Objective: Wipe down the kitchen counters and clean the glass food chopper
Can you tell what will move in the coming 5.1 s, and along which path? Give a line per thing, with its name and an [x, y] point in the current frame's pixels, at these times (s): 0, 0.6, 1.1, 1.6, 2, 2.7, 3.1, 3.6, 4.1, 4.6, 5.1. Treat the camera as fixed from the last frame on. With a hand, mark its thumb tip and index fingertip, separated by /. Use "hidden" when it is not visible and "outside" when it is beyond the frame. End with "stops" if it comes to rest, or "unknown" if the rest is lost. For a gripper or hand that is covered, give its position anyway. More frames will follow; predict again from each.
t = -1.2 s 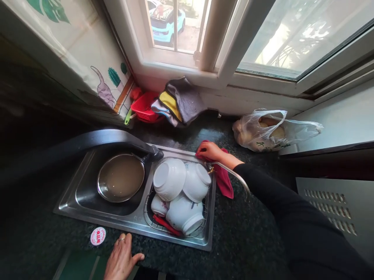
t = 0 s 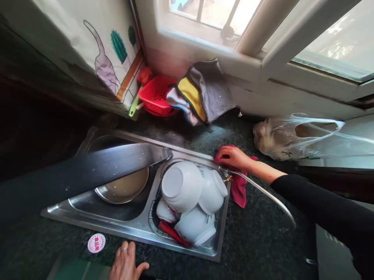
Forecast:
pink-red cleaning cloth: [235, 177] [203, 151] [198, 154] [193, 150] [192, 150] [184, 142] [207, 153] [195, 207] outside [140, 253] [131, 237]
left hand: [144, 258]/[133, 244] [141, 237]/[139, 241] [155, 176]/[156, 168] [171, 163]/[163, 164] [170, 156]/[165, 160] [168, 157]/[164, 158] [166, 158]/[165, 154] [163, 170]/[162, 157] outside [141, 275]/[156, 260] [153, 253]/[156, 239]
right hand: [217, 160]/[217, 161] [189, 153]/[190, 155] [174, 146]/[174, 147] [167, 146]/[168, 147] [176, 146]/[176, 147] [163, 144]/[161, 144] [206, 154]/[205, 156] unknown

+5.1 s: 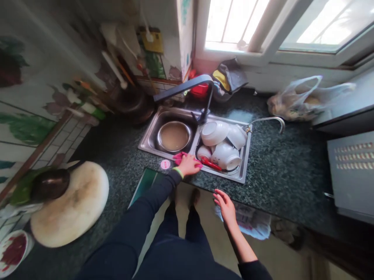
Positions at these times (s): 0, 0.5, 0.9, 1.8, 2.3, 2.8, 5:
pink-red cleaning cloth: [185, 160] [183, 157] [181, 156] [193, 146] [169, 154] [194, 171] hidden
left hand: [199, 168]/[199, 165] [189, 159]/[190, 159] [187, 156]/[189, 157] [194, 149]/[196, 145] [174, 155]/[174, 154] [189, 173]/[193, 164] [138, 182]/[135, 163]
right hand: [217, 194]/[216, 191] [210, 180]/[208, 177] [220, 182]/[217, 178] [203, 171]/[202, 168] [203, 172]/[202, 168] [194, 173]/[195, 164] unknown

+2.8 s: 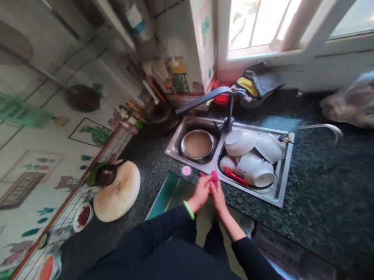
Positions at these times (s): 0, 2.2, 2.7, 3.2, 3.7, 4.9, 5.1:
pink-red cleaning cloth: [213, 180] hidden [182, 159] [174, 145] [161, 144] [146, 135] [144, 137]
left hand: [207, 182]/[212, 173] [161, 183]/[161, 166] [161, 183]/[160, 166] [157, 175]/[155, 162] [153, 176]/[148, 160] stops

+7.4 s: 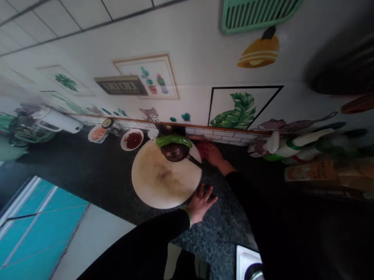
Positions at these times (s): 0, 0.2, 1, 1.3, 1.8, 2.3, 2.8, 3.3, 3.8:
pink-red cleaning cloth: [203, 149] [206, 155] [220, 188] [217, 154] [197, 214] [218, 177] [207, 245] [246, 189] outside
left hand: [200, 223]/[217, 198] [200, 223]/[217, 198] [185, 213]/[193, 202] [178, 201]/[184, 192] [179, 202]/[185, 192] [179, 203]/[184, 192] [175, 204]/[184, 190] stops

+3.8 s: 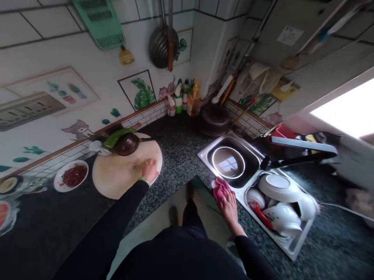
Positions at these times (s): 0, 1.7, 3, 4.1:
pink-red cleaning cloth: [221, 190] hidden [204, 178] [205, 174]
left hand: [158, 173]/[156, 162] [138, 192]/[131, 175] stops

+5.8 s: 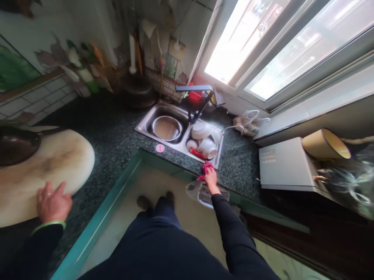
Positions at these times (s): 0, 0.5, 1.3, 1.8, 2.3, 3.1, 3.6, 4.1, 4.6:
pink-red cleaning cloth: [207, 170] [226, 163] [230, 165] [224, 182] [228, 143] [216, 179] [222, 183] [199, 182] [166, 181]
left hand: [80, 196]/[66, 178] [116, 192]/[104, 187] [161, 196]/[155, 188] [166, 200]/[161, 192] [148, 230]/[140, 222] [204, 193]/[202, 182] [211, 198]/[210, 186] unknown
right hand: [207, 174]/[204, 169] [226, 165]/[224, 159] [228, 170]/[225, 163] [230, 183]/[225, 178] [224, 144]/[224, 138] [216, 185]/[211, 182] [224, 192]/[222, 191] unknown

